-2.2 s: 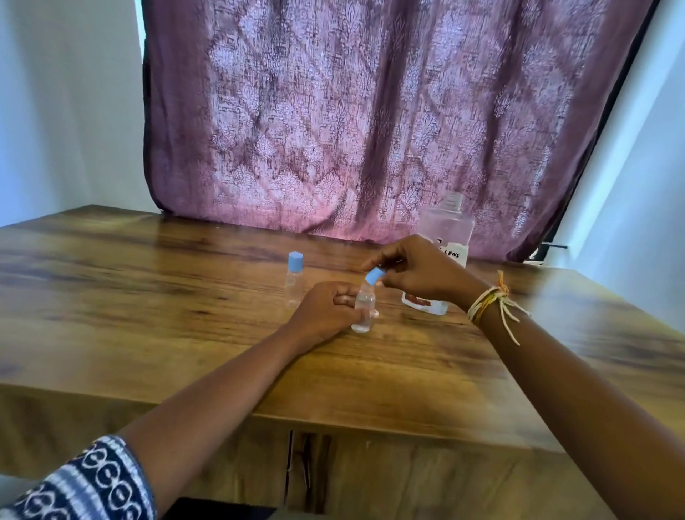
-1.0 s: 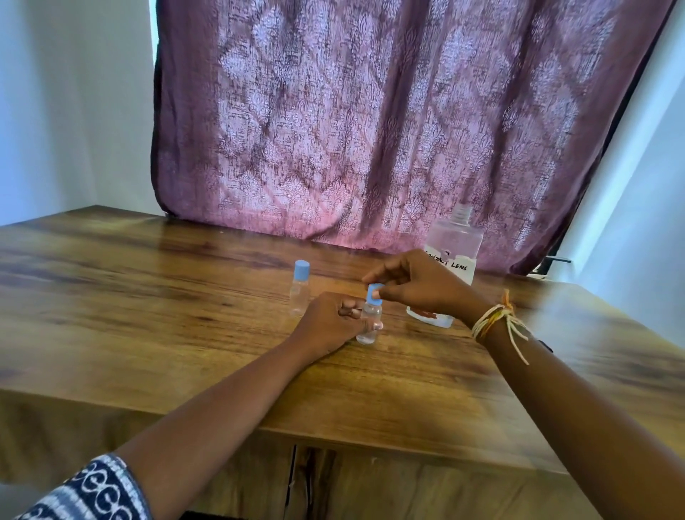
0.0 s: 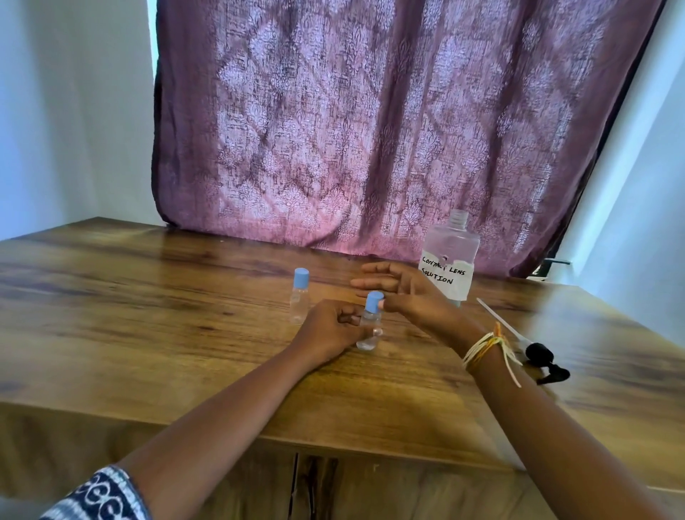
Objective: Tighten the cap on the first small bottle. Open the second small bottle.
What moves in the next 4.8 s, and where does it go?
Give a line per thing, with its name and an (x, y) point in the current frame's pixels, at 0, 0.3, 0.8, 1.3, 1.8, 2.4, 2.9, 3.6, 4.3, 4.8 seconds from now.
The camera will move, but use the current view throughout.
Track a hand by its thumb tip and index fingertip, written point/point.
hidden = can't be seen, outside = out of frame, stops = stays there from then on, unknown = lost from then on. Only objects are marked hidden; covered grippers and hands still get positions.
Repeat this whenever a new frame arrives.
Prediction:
small clear bottle: (369, 331) (368, 330) (369, 330) (368, 332) (363, 303) (365, 285) stops
small blue cap: (374, 301) (372, 299) (372, 300) (372, 301) (368, 278) (366, 265) stops
small clear bottle: (299, 306) (299, 306) (299, 306) (299, 306) (299, 306) (299, 306) (299, 302) (360, 317) (361, 326) (360, 331)
small blue cap: (301, 278) (301, 278) (301, 278) (301, 278) (301, 278) (301, 278) (301, 278) (363, 294) stops
left hand: (379, 331)/(377, 317) (376, 328)/(376, 316) (374, 328)/(373, 316) (377, 349)/(376, 323) (366, 339)/(355, 320) (353, 334)/(350, 329) (312, 300)/(283, 288) (370, 327)/(358, 311) (369, 332)/(362, 327) (370, 331)/(366, 316)
right hand: (377, 306)/(364, 277) (371, 306)/(372, 280) (371, 307)/(366, 285) (364, 333)/(369, 299) (362, 307)/(366, 293) (348, 312)/(362, 291) (353, 332)/(362, 327) (370, 328)/(367, 319) (354, 299)/(367, 290) (350, 303)/(366, 294)

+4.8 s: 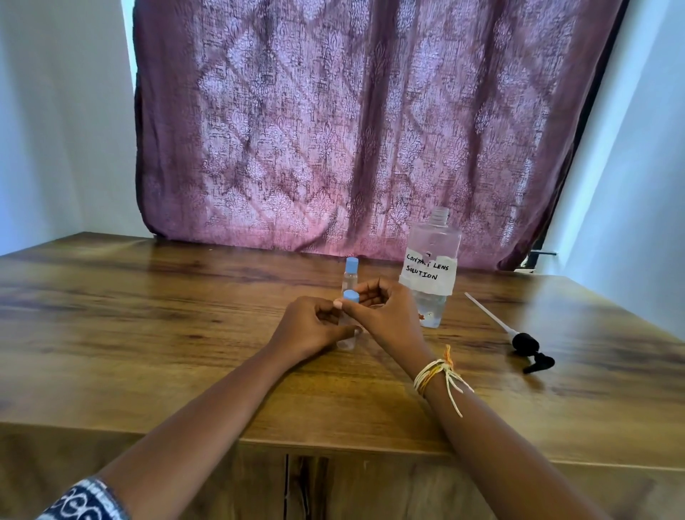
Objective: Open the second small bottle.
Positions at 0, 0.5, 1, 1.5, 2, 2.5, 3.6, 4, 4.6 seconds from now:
small clear bottle: (347, 330) (346, 332) (348, 334) (348, 335) (348, 335) (349, 335) (349, 334) (342, 330) (331, 311)
small blue cap: (350, 297) (350, 298) (352, 300) (352, 301) (352, 300) (353, 299) (356, 290) (365, 294) (342, 302)
left hand: (358, 330)/(354, 316) (356, 329)/(356, 322) (356, 332)/(359, 322) (356, 332)/(362, 320) (355, 333)/(361, 326) (358, 332)/(360, 319) (359, 334)/(356, 321) (353, 328)/(345, 317) (341, 322)/(334, 313)
right hand: (336, 304)/(352, 294) (341, 301)/(343, 294) (337, 306)/(352, 277) (337, 310)/(349, 274) (335, 313)/(347, 274) (341, 307)/(354, 272) (361, 290)/(360, 273) (358, 296)/(371, 288) (332, 312)/(338, 287)

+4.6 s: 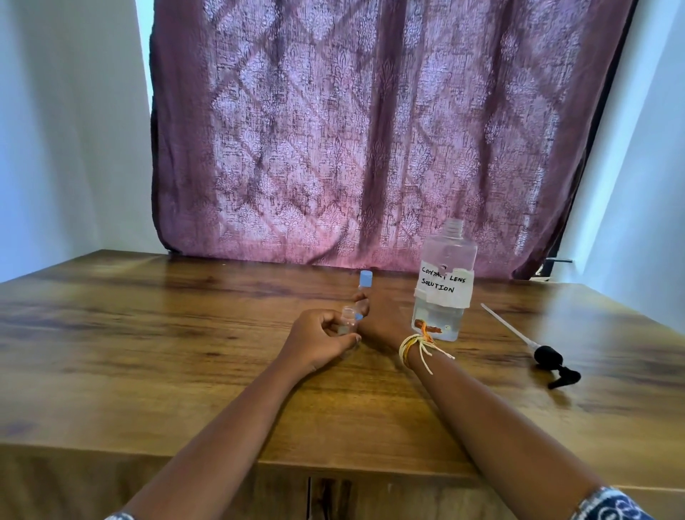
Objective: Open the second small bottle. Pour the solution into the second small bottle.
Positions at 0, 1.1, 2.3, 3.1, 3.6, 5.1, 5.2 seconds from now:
small clear bottle: (347, 326) (364, 346) stops
large labeled solution bottle: (444, 282) (443, 282) (425, 300) (424, 298) (426, 296) stops
left hand: (358, 337)/(350, 327) (378, 350)/(368, 333) (371, 332)/(374, 319) (369, 327)/(372, 310) stops
right hand: (347, 326)/(353, 301) (430, 262)/(470, 241) (395, 319)/(404, 273) (391, 313)/(394, 277) (395, 308)/(394, 278) stops

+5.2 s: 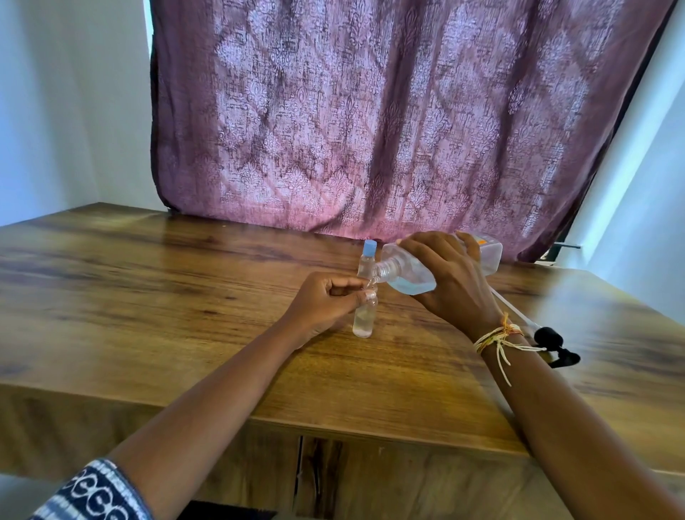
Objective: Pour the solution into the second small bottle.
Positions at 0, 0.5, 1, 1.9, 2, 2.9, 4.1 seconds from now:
large labeled solution bottle: (436, 265) (436, 265) (434, 265) (432, 264) (441, 264) (463, 261) (456, 256)
left hand: (369, 296)/(370, 283) (368, 296)/(369, 283) (368, 298)/(369, 283) (376, 321)/(374, 299) (376, 325)/(373, 304) (375, 324)/(373, 302) (367, 327)/(366, 305)
right hand: (400, 277)/(402, 245) (401, 276)/(402, 245) (398, 279)/(400, 247) (403, 273)/(431, 228) (411, 266)/(444, 223) (437, 289)/(443, 262) (438, 312)/(450, 310)

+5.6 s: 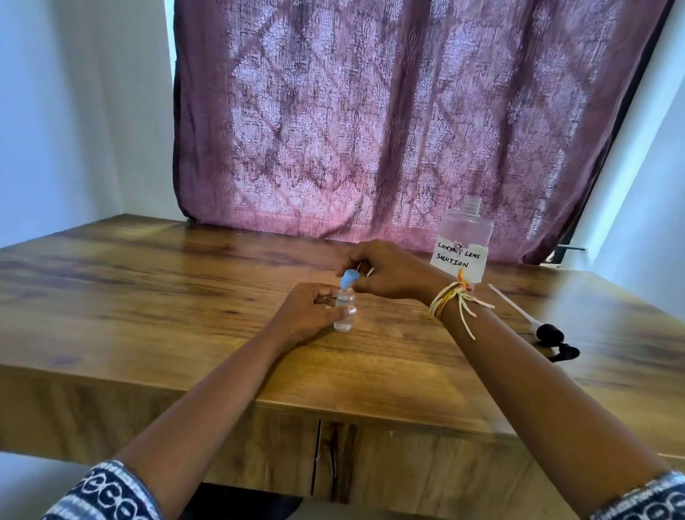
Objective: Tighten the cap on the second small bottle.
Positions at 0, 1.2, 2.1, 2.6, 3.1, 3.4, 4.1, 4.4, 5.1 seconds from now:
small clear bottle: (345, 312) (344, 312) (345, 313) (344, 312) (343, 312) (344, 312) (331, 299) (332, 289) (333, 288)
small blue cap: (349, 279) (348, 278) (348, 283) (346, 282) (344, 282) (346, 282) (336, 273) (335, 264) (336, 264)
left hand: (351, 310)/(352, 297) (351, 309)/(349, 300) (353, 309)/(353, 300) (353, 308)/(352, 299) (349, 308)/(349, 297) (352, 310)/(354, 303) (343, 308)/(336, 295) (337, 307)/(325, 305) (406, 323)/(407, 323)
right hand: (353, 287)/(341, 276) (334, 283)/(347, 257) (357, 285)/(349, 251) (346, 279)/(346, 256) (350, 283)/(342, 264) (349, 282)/(340, 268) (338, 303)/(335, 288) (337, 294)/(335, 281) (422, 328)/(413, 319)

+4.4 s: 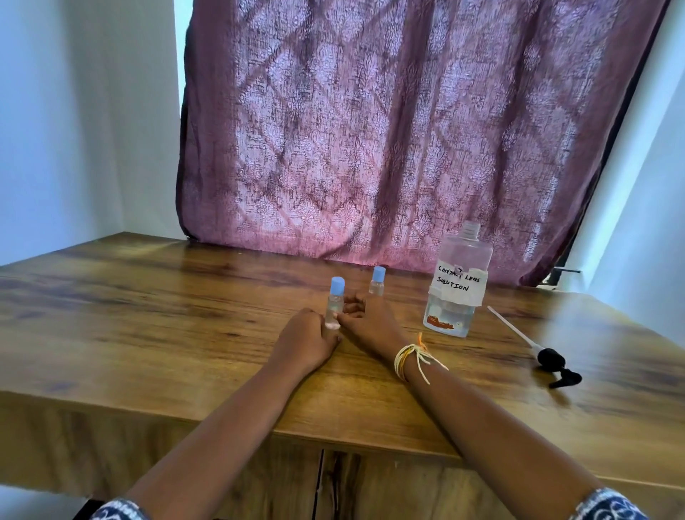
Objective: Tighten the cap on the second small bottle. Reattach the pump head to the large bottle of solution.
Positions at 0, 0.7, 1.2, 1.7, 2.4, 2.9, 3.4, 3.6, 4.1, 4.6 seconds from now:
large labeled solution bottle: (458, 282) (458, 282) (458, 282) (456, 281) (437, 289) (436, 292) (437, 290) (437, 291) (439, 294) (439, 312)
black pump head with tube: (549, 359) (549, 359) (554, 358) (545, 310) (526, 247) (529, 125) (532, 79) (506, 108) (459, 224) (461, 232)
left hand: (338, 330)/(326, 328) (408, 347)/(409, 346) (474, 276)/(440, 247) (481, 231)/(472, 245) (462, 232)/(447, 235) (462, 235)/(442, 233) (464, 235)/(451, 239) (463, 237)/(452, 242) (467, 234)/(456, 236) (476, 261)/(463, 252)
right hand: (338, 317)/(336, 303) (424, 352)/(415, 343) (542, 354)/(546, 342) (539, 298)/(532, 293) (505, 251)/(502, 253) (517, 103)/(517, 140) (520, 54)/(520, 98) (494, 92)/(496, 129) (444, 220)/(449, 229) (434, 233)/(465, 234)

